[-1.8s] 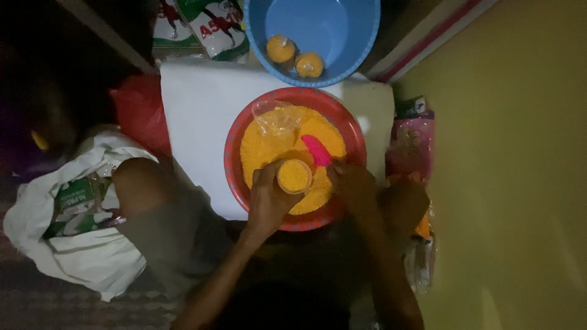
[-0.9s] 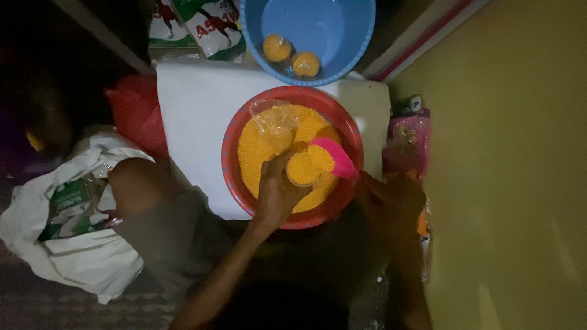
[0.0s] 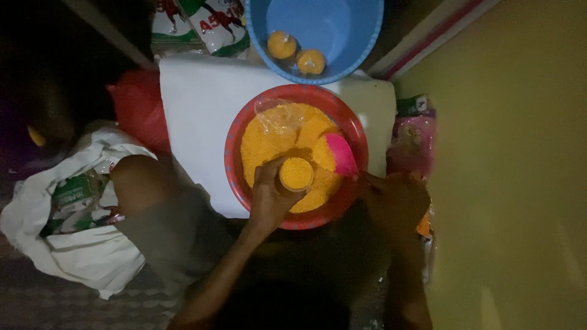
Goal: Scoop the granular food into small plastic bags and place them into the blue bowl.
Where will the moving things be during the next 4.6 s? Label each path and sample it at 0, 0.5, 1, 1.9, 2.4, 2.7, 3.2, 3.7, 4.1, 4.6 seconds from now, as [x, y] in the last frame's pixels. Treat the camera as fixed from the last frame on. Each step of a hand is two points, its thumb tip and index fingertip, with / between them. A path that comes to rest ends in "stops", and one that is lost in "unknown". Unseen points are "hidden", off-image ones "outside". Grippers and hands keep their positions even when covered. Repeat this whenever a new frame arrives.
pink plastic scoop: [338, 155] [336, 165] [320, 167] [312, 180] [324, 169] [328, 162] [324, 157] [317, 175] stops
small clear plastic cup: [296, 174] [309, 170] [306, 174] [303, 180] [302, 177] [301, 177] [301, 178] [311, 177] [318, 156] [301, 166]
small clear plastic bag: [279, 117] [279, 117] [279, 117] [279, 117] [279, 117] [279, 117] [279, 117] [279, 117] [284, 119] [287, 138]
left hand: [308, 190]/[286, 158] [320, 186]/[299, 155] [316, 185]/[296, 158] [317, 195]/[291, 150] [314, 192]/[289, 151] [312, 191]/[289, 150] [317, 193]/[293, 158] [319, 196]/[289, 156] [277, 105]/[269, 97] [272, 143]/[273, 138]
right hand: [355, 167]/[356, 178] [354, 193]/[357, 201] [331, 195]/[337, 204] [336, 202]/[340, 207] [338, 196]/[345, 188] [334, 192]/[344, 175] [311, 185]/[325, 152] [302, 195]/[325, 157] [299, 178]/[329, 136] [288, 190]/[316, 138]

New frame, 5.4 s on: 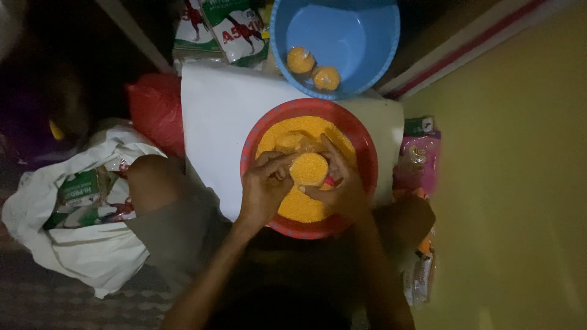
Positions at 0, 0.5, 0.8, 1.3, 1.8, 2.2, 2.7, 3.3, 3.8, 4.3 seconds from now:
small clear plastic cup: [309, 170] [317, 171] [323, 171] [324, 169] stops
small clear plastic bag: [293, 154] [293, 158] [293, 166] stops
left hand: [290, 176]/[296, 155] [295, 171]/[295, 162] [300, 171]/[300, 170] [304, 180]/[300, 167] [299, 174]/[300, 163] [303, 173]/[299, 162] [301, 172]/[297, 159] stops
right hand: [299, 192]/[320, 139] [310, 190]/[324, 152] [315, 190]/[333, 153] [315, 183]/[331, 147] [314, 186]/[331, 149] [314, 185]/[329, 147] [308, 184]/[326, 144] [311, 183]/[328, 145] [308, 184]/[327, 146] [305, 182]/[324, 145]

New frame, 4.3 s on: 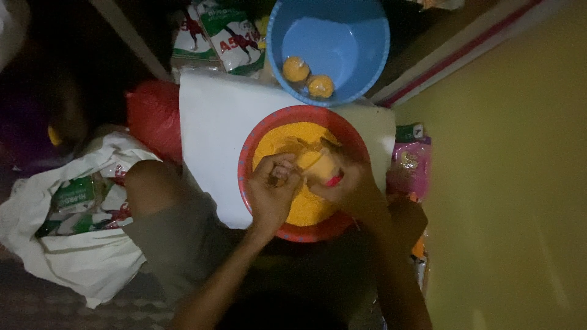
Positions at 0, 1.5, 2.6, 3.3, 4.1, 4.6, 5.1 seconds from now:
small clear plastic cup: [318, 168] [352, 151] hidden hidden [321, 163] stops
small clear plastic bag: [289, 168] [292, 149] [293, 156] [302, 140] [301, 144] [293, 149] [297, 156]
left hand: [296, 172]/[293, 157] [280, 151]/[277, 133] [291, 145]/[298, 144] [317, 154]/[320, 148] [293, 119]/[305, 138] [271, 116]/[288, 127] [280, 119]/[296, 125]
right hand: [302, 183]/[320, 147] [338, 162]/[346, 150] [304, 155]/[303, 148] [314, 142]/[304, 130] [342, 113]/[344, 110] [287, 164]/[304, 135] [327, 149]/[293, 166]

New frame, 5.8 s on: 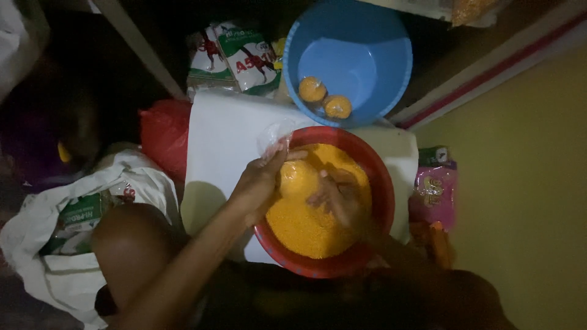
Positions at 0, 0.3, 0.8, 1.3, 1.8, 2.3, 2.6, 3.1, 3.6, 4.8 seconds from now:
small clear plastic bag: [296, 178] [308, 192] [306, 197] [307, 204] [301, 201] [308, 197] [311, 194] [312, 195] [316, 196] [314, 200]
left hand: [282, 145]/[300, 158] [318, 170]/[322, 191] [316, 170]/[323, 180] [322, 179]/[326, 202] [321, 174]/[319, 196] [321, 185]/[320, 192] [322, 180]/[317, 189] [315, 172]/[313, 181] [316, 175]/[315, 189] [313, 186]/[312, 180]
right hand: [323, 169]/[318, 192] [322, 162]/[331, 158] [339, 141]/[337, 162] [335, 142]/[341, 143] [313, 185]/[314, 175] [332, 166]/[335, 180] [324, 169]/[323, 179] [316, 179]/[314, 169] [313, 172]/[321, 176] [315, 186]/[316, 180]

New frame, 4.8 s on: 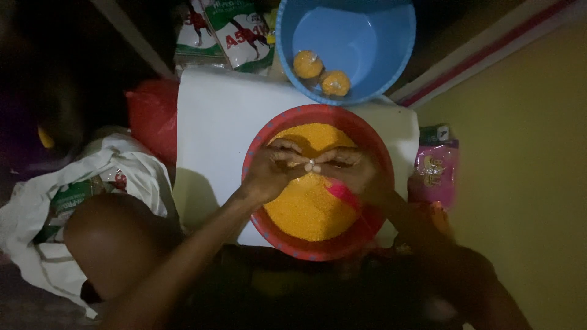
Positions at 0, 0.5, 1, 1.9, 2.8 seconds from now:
small clear plastic bag: [310, 182] [310, 185] [314, 183] [319, 153] [352, 64]
left hand: [309, 168]/[308, 161] [310, 172]/[310, 163] [310, 168]/[314, 164] [306, 142]/[308, 147] [342, 183]/[336, 177]
right hand: [311, 167]/[312, 161] [314, 166]/[313, 165] [317, 162]/[317, 167] [306, 172]/[315, 151] [346, 76]/[357, 54]

